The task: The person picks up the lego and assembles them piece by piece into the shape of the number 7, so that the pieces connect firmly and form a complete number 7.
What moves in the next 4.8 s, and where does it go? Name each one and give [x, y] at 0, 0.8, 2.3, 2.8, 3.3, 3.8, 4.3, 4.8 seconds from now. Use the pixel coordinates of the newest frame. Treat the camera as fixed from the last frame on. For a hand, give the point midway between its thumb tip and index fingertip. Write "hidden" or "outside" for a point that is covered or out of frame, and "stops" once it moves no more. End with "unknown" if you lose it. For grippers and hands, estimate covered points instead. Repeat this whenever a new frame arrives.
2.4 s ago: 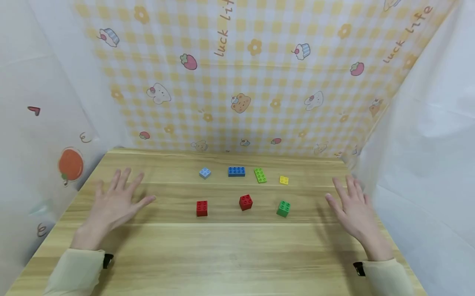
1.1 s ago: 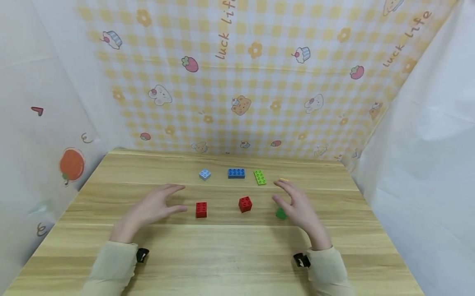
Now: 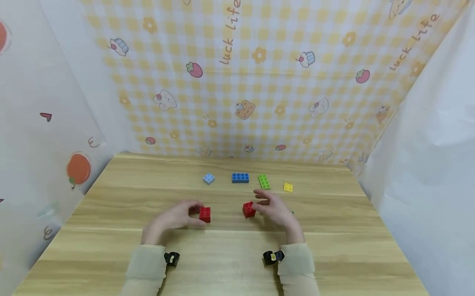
red square brick: [249, 210] [248, 210] [241, 203] [226, 203] [216, 205] [209, 204] stops
right hand: [250, 200] [247, 207] [237, 207] [220, 206] [210, 209] [203, 208] stops

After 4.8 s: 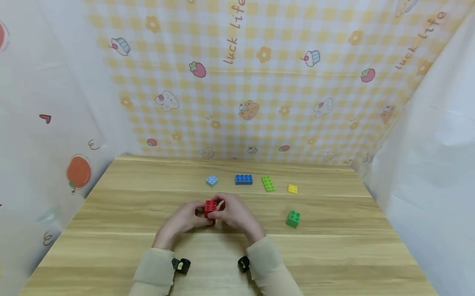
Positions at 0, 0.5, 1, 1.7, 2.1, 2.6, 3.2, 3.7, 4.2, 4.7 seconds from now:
left hand: [210, 220] [210, 220] [210, 219] [209, 218] [208, 212] stops
right hand: [205, 212] [205, 212] [205, 213] [204, 212] [204, 211] [204, 211] [209, 211] [235, 211] [269, 209] [293, 208]

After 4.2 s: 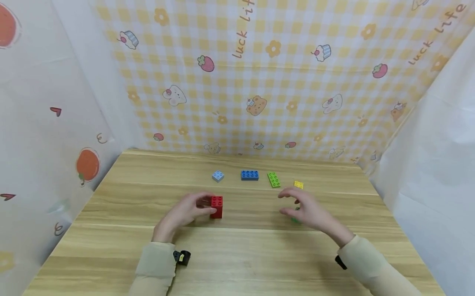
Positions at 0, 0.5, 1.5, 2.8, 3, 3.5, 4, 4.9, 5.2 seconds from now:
green square brick: [295, 219] [295, 219] [299, 215] [255, 197] [246, 194] [225, 195] [219, 197] stops
right hand: [276, 206] [300, 206] [298, 219] [252, 200] [242, 195] [221, 197] [214, 199] stops

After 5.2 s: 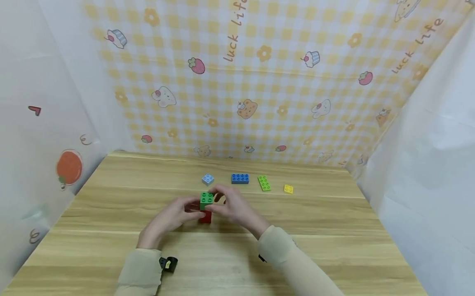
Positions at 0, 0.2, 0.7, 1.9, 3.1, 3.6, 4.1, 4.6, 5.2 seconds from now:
lime green rectangular plate: [264, 183] [264, 183] [264, 183] [264, 183] [263, 183] [267, 184] [267, 184] [267, 181] [253, 177]
right hand: [202, 203] [201, 203] [202, 203] [203, 204] [259, 184] [267, 185] [267, 190] [267, 184] [250, 181]

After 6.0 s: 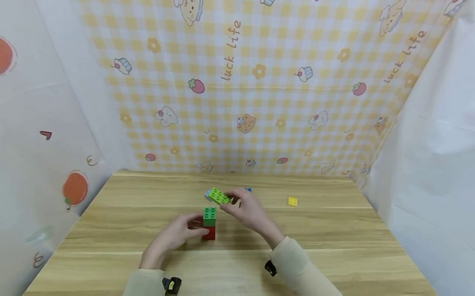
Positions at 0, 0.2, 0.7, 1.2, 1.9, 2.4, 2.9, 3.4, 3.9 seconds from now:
lime green rectangular plate: [219, 197] [213, 200] [204, 206] [203, 210] stops
left hand: [206, 225] [206, 225] [206, 224] [206, 224] [205, 225] [205, 224] [206, 222] [204, 217] [201, 214]
right hand: [217, 202] [211, 204] [203, 210] stops

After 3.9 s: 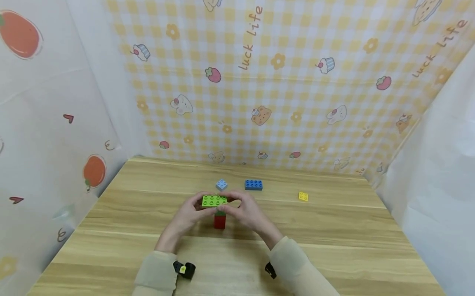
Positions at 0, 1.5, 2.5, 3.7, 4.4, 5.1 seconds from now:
small yellow square plate: [304, 197] [304, 197] [304, 195] [297, 193] [286, 191] [278, 190]
right hand: [214, 203] [296, 194] [303, 198] [296, 197] [285, 195] [276, 195]

